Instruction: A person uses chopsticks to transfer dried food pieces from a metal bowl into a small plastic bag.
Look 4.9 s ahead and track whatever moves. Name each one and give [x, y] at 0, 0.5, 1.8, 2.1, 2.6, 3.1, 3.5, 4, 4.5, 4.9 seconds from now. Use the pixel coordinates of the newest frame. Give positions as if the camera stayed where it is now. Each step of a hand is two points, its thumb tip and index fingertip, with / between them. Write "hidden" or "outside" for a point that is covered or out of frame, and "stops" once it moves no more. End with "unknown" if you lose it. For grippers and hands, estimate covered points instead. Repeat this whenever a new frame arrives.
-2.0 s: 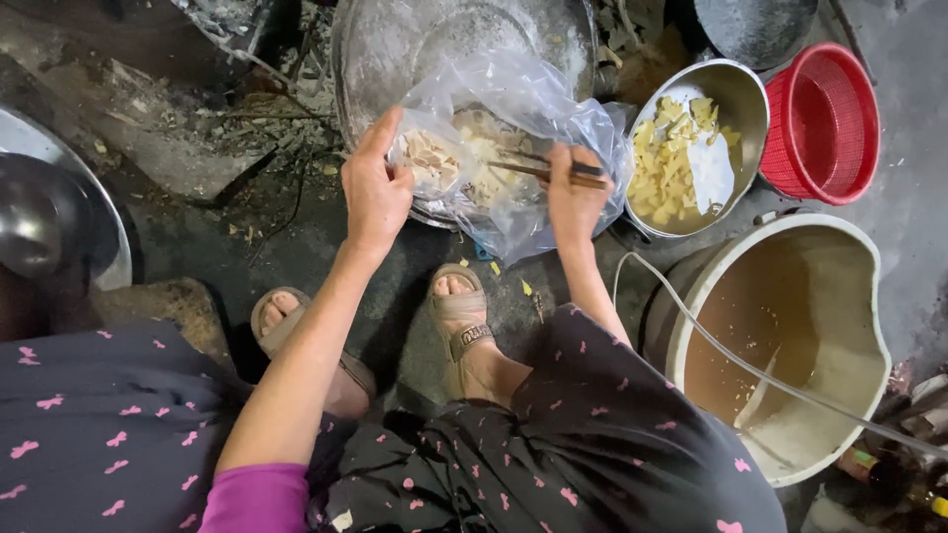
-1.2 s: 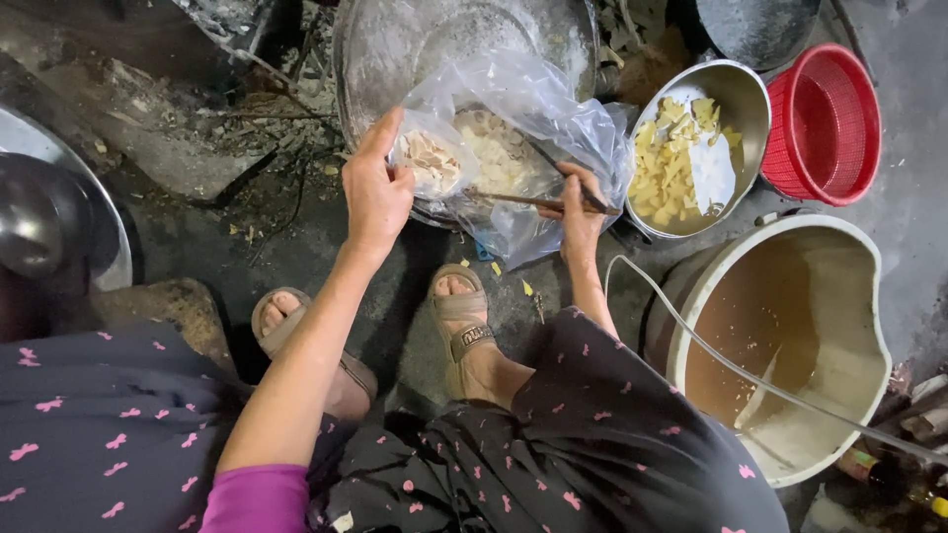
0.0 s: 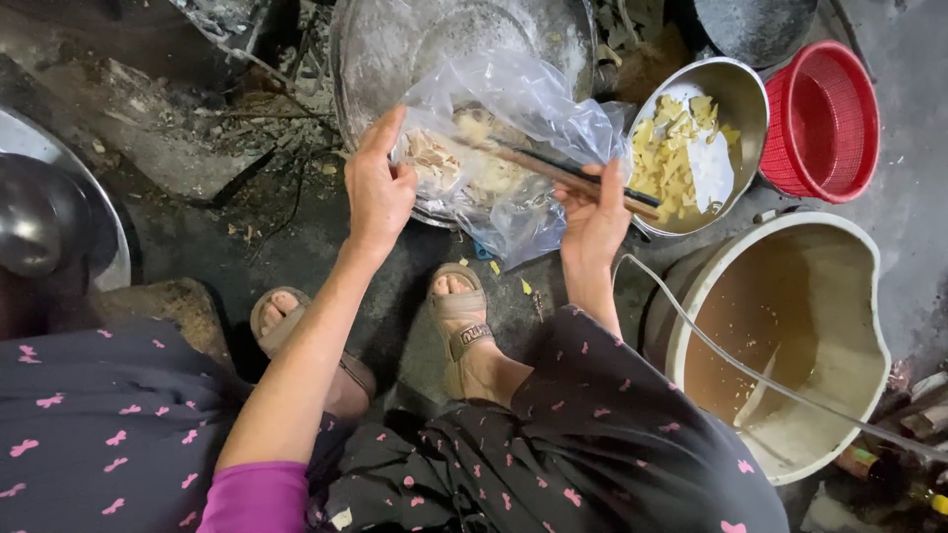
pair of long chopsticks: [566, 175] [576, 189] [556, 185] [563, 193] [554, 179] [672, 166] [519, 102] [507, 34] [524, 97] [433, 119]
small plastic bag of shredded food: [431, 157] [433, 156] [432, 158] [433, 159] [434, 158] [442, 154] [404, 158] [370, 176] [384, 177] [358, 189]
left hand: [402, 168]/[401, 109] [402, 168]/[401, 108] [403, 170]/[401, 110] [399, 168]/[399, 110] [406, 169]/[405, 110] [413, 180]/[413, 104] [375, 174]/[366, 70] [288, 156]/outside [304, 141]/[322, 149] [299, 151]/[305, 154]
right hand: [618, 166]/[586, 173] [594, 167]/[576, 181] [583, 173]/[562, 180] [595, 182]/[575, 188] [611, 172]/[577, 175] [761, 166]/[674, 159] [479, 108]/[482, 98] [465, 67]/[487, 91] [444, 93]/[460, 107] [428, 148]/[429, 140]

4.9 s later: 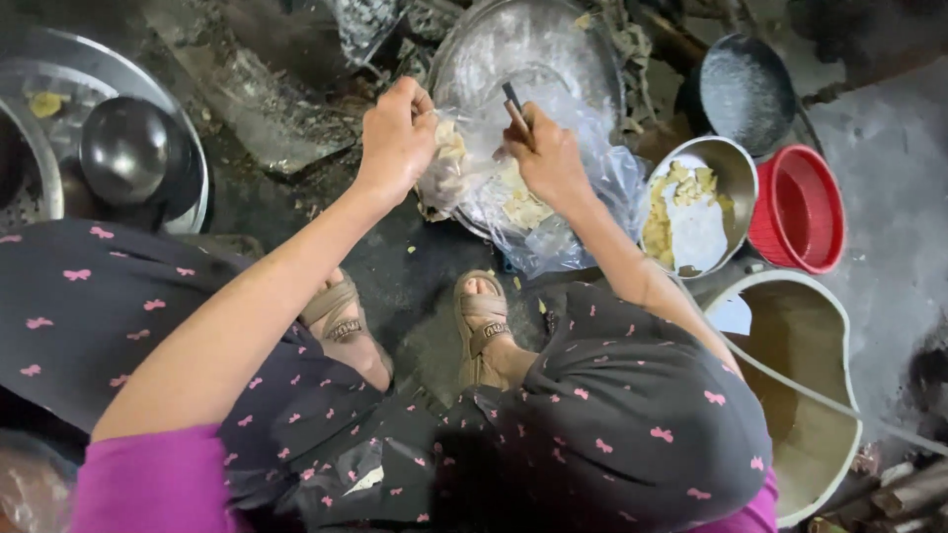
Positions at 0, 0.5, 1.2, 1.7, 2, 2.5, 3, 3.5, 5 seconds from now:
pair of long chopsticks: [520, 121] [456, 159] [663, 197] [631, 278] [622, 196] [607, 108] [631, 175] [678, 174] [720, 170]
small plastic bag of shredded food: [452, 163] [402, 173] [392, 173] [387, 173] [389, 172] [397, 165] [400, 167] [444, 152] [528, 180]
large clear plastic food bag: [560, 192] [560, 192] [560, 192] [561, 182] [555, 144] [540, 132] [544, 160] [580, 142] [630, 113]
left hand: [419, 121]/[427, 123] [380, 138]/[379, 137] [383, 136]/[384, 135] [376, 141]/[374, 138] [376, 138]/[375, 136] [385, 137]/[384, 138] [392, 138]/[397, 131] [440, 106]/[442, 102] [534, 158]/[525, 151]
right hand: [510, 143]/[514, 136] [437, 171]/[447, 170] [624, 181]/[644, 160] [594, 258]/[583, 235] [588, 182]/[587, 182] [583, 118]/[600, 48] [603, 161]/[600, 151] [647, 153]/[648, 137] [682, 129]/[691, 118]

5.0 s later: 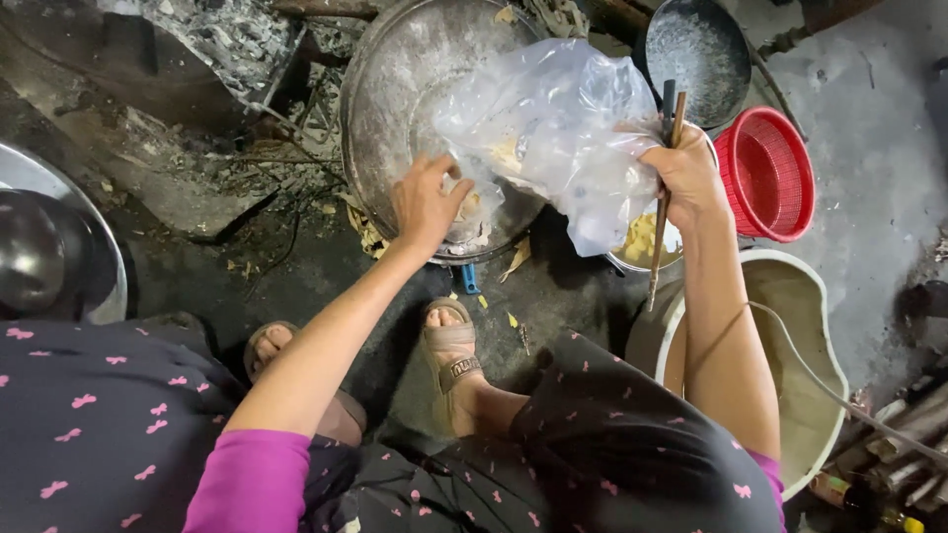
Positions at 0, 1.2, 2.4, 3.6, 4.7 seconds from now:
pair of long chopsticks: [664, 190] [683, 196] [691, 193] [605, 168] [594, 139]
small plastic bag of shredded food: [468, 210] [491, 219] [488, 209] [501, 227] [485, 151]
large clear plastic food bag: [560, 133] [593, 142] [604, 144] [504, 150] [526, 139]
left hand: [471, 186]/[459, 179] [464, 185]/[476, 186] [435, 165]/[445, 159] [487, 316]/[541, 319] [510, 156]/[515, 63]
right hand: [617, 148]/[625, 135] [648, 152]/[650, 133] [657, 153]/[658, 132] [558, 130]/[572, 128] [563, 132]/[581, 130]

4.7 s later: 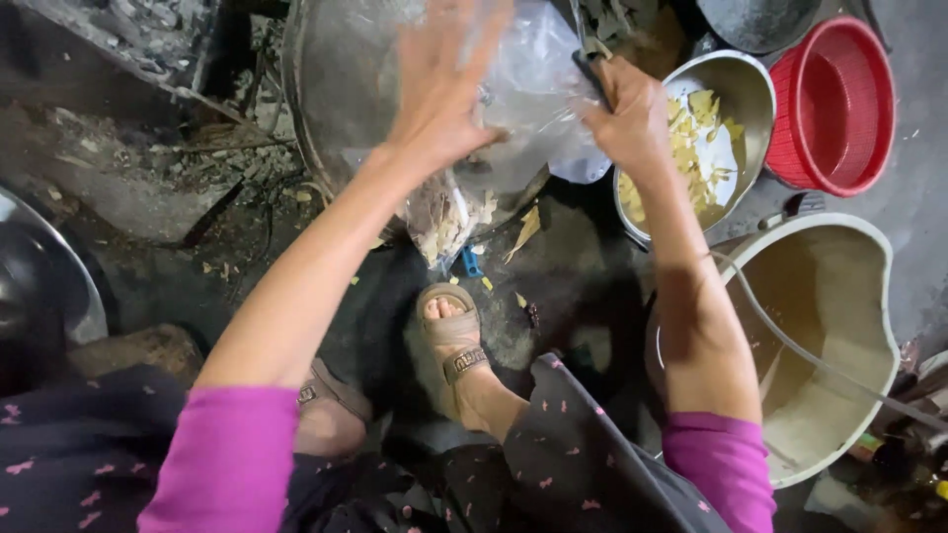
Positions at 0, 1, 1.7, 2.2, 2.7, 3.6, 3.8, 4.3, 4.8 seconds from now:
pair of long chopsticks: [610, 104] [624, 205] [698, 176] [713, 155] [330, 212] outside outside outside outside
large clear plastic food bag: [526, 96] [533, 134] [571, 121] [583, 122] [558, 108] stops
left hand: [504, 130]/[500, 8] outside [449, 65]/[489, 36] [560, 115]/[549, 57] [443, 215]/[456, 220] outside outside outside outside
right hand: [570, 96]/[593, 91] [589, 185]/[589, 171] [675, 136]/[668, 181] [685, 150]/[676, 168] [416, 269]/[388, 232] [373, 407]/[351, 371] [357, 407]/[338, 378] [379, 387]/[360, 356] [372, 374]/[352, 340]

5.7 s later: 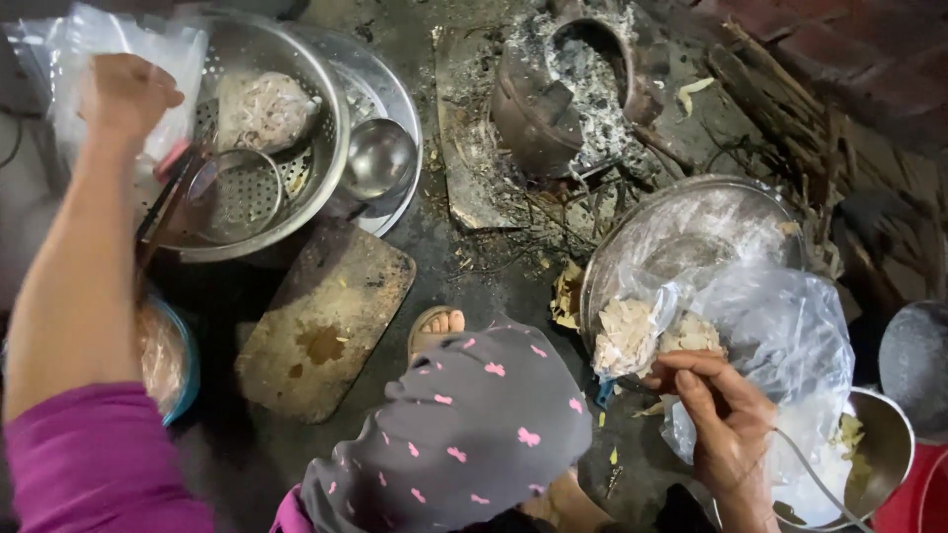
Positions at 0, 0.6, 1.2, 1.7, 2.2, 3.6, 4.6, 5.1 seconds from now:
large clear plastic food bag: [767, 343] [767, 343] [767, 343] [767, 343] [767, 343] [767, 343] [750, 351] [764, 358]
small clear zip bag: [136, 92] [584, 144] [778, 380] [780, 387] [833, 421] [760, 375] [695, 357] [700, 355]
left hand: [178, 97]/[165, 80] [522, 194]/[518, 178] [812, 293]/[800, 266] [747, 370]/[780, 344] [807, 372]/[823, 377] [732, 358]/[750, 347] [699, 301]/[694, 298] [730, 303]/[722, 296]
right hand: [681, 374]/[663, 358] [717, 371]/[831, 301] [814, 400]/[810, 409] [822, 424]/[860, 409] [869, 455]/[880, 438] [750, 424]/[758, 409] [693, 408]/[692, 409] [676, 397]/[677, 402]

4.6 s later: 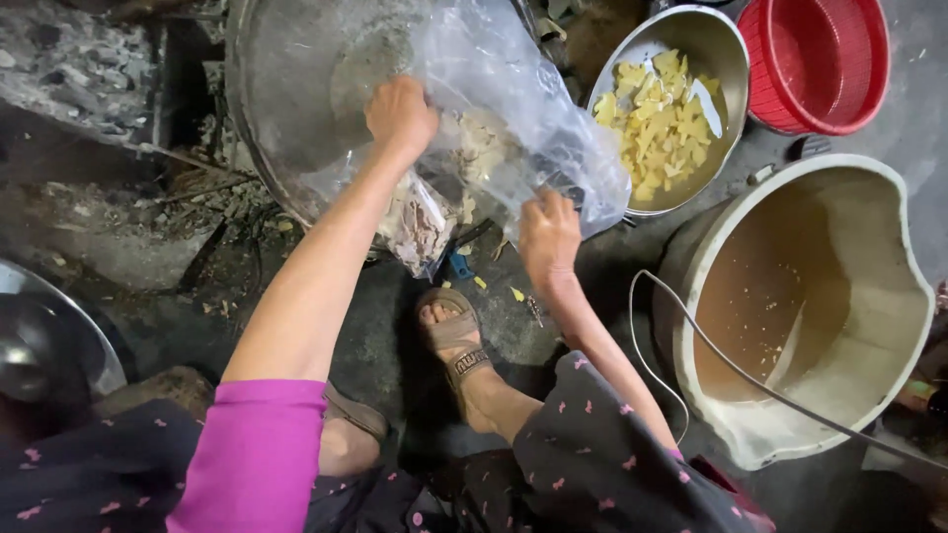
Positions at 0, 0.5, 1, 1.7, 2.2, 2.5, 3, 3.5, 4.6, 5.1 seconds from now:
large clear plastic food bag: [511, 118] [515, 124] [518, 135] [516, 134] [502, 139] stops
small clear zip bag: [486, 166] [486, 161] [495, 180] [493, 176] [482, 178] [482, 179] [489, 211] [492, 217] [498, 221] [479, 212]
left hand: [437, 111]/[428, 115] [447, 94]/[439, 91] [446, 116]/[456, 117] [479, 115]/[473, 122] [337, 120]/[321, 102] [334, 151]/[318, 153] [346, 169]/[339, 159] [375, 199]/[386, 201] [397, 208]/[389, 221] [408, 207]/[394, 207]
right hand: [527, 210]/[529, 210] [512, 210]/[517, 214] [517, 212]/[517, 217] [505, 216]/[508, 213] [510, 208]/[503, 203] [508, 212]/[500, 207] [523, 236]/[510, 234] [533, 244]/[521, 243] [554, 235]/[543, 234] [542, 232]/[526, 232]

